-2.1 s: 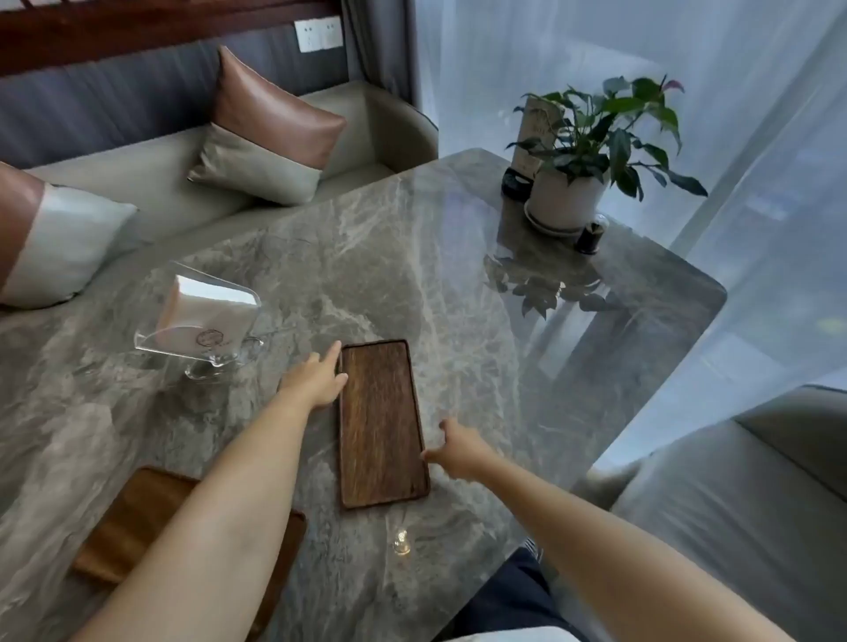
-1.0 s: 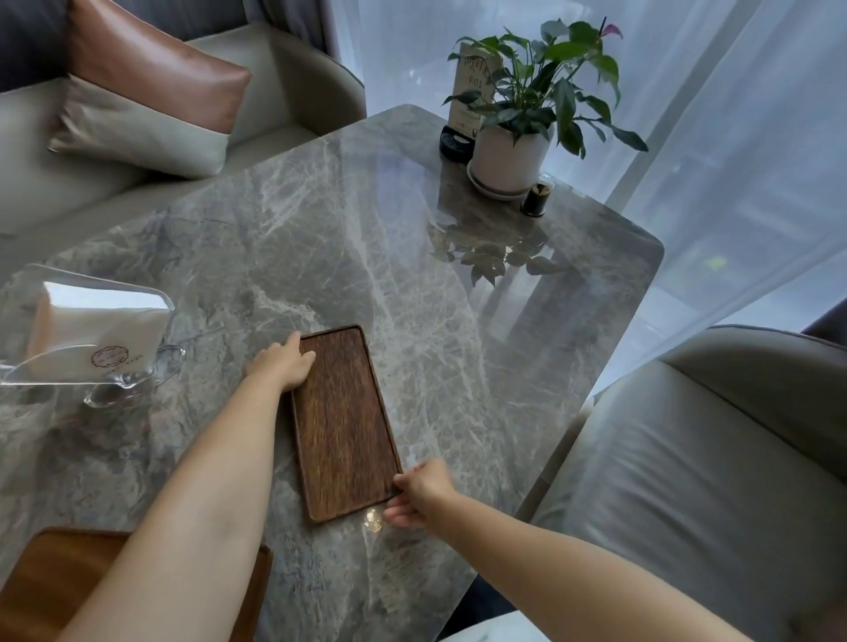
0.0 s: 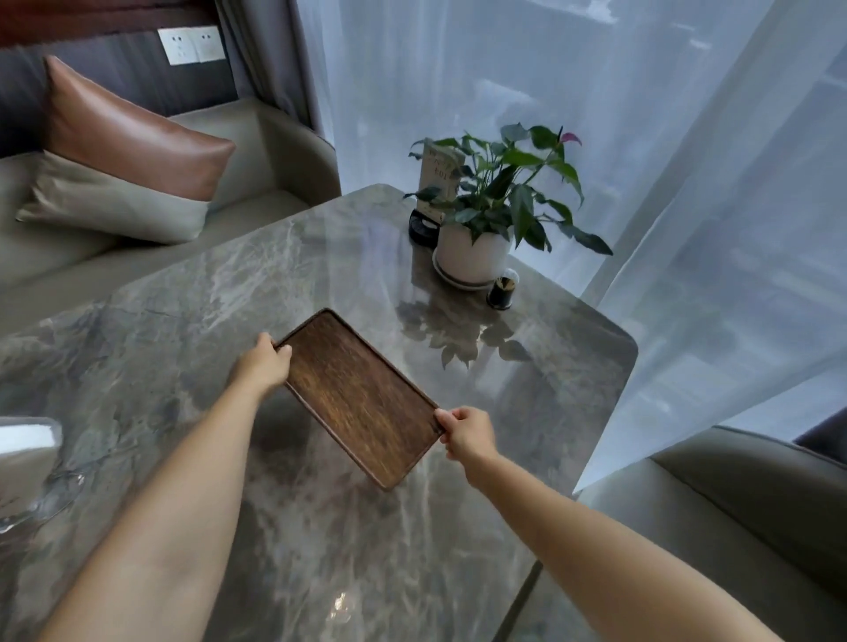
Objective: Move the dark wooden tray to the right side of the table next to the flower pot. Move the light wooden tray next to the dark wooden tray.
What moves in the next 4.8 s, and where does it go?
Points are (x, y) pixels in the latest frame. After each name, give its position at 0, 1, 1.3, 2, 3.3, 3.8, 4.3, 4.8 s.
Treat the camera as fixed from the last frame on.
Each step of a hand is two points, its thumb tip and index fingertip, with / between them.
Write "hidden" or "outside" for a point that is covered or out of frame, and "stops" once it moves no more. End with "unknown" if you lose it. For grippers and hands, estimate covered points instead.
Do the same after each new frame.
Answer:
dark wooden tray: (361, 396) (436, 310) stops
left hand: (285, 346)/(267, 351) (385, 289)/(367, 286) (388, 286)/(368, 284) (379, 284)/(356, 264) outside outside outside outside
right hand: (437, 411)/(442, 428) (491, 318)/(495, 326) (493, 314)/(499, 322) (496, 296)/(507, 298) outside outside outside (236, 566)/(243, 585)

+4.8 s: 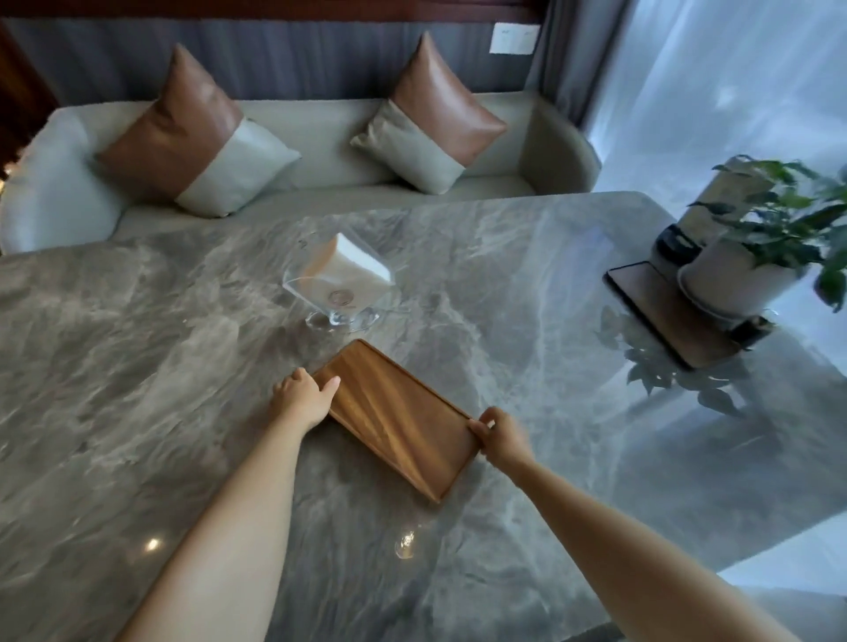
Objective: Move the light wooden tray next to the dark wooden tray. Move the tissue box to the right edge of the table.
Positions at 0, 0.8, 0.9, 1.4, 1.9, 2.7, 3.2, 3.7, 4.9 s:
light wooden tray: (397, 418) (613, 349) (616, 345) (618, 337) (615, 335) (618, 322) stops
clear acrylic tissue holder with tissues: (340, 281) (340, 281) (340, 281) (340, 281) (340, 281) (340, 281) (340, 281) (340, 281) (466, 282)
left hand: (333, 377)/(296, 378) (566, 301)/(531, 296) (571, 297)/(536, 291) (576, 289)/(544, 283) (580, 286)/(551, 277) (544, 270)/(532, 235) (367, 245)/(334, 192) (296, 305)/(252, 244) (438, 289)/(431, 256)
right hand: (469, 418)/(478, 431) (685, 367)/(686, 383) (688, 363)/(690, 380) (683, 358)/(689, 372) (670, 357)/(672, 381) (641, 284)/(666, 281) (429, 243)/(453, 194) (362, 290)/(386, 232) (497, 294)/(514, 258)

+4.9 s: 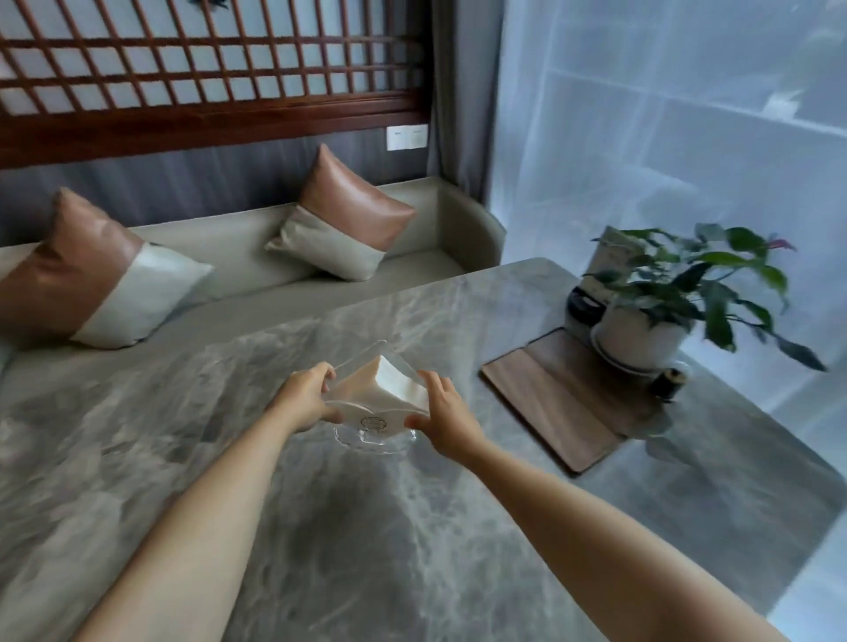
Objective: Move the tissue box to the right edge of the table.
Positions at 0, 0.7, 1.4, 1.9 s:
clear acrylic tissue holder with tissues: (376, 401) (737, 411) (825, 418) (833, 415)
left hand: (343, 420)/(333, 382) (699, 405)/(694, 379) (782, 405)/(771, 377) (794, 403)/(774, 378)
right hand: (405, 417)/(418, 370) (768, 431)/(783, 397) outside outside

